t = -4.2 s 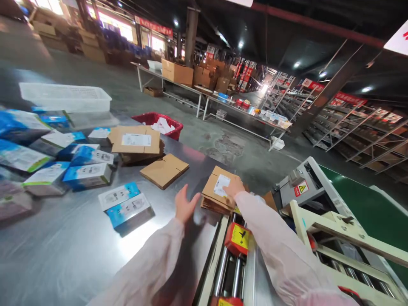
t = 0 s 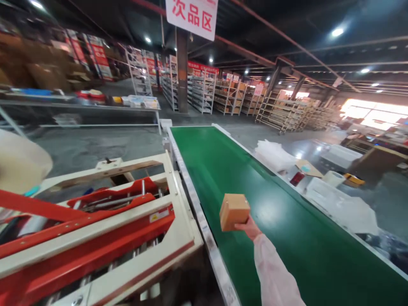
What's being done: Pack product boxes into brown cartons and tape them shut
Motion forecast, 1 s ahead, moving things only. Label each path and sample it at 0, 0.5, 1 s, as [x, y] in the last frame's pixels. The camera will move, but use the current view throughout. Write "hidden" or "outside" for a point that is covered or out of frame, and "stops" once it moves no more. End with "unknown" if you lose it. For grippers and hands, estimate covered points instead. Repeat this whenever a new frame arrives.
small sealed brown carton with white label: [235, 212] [210, 253] outside

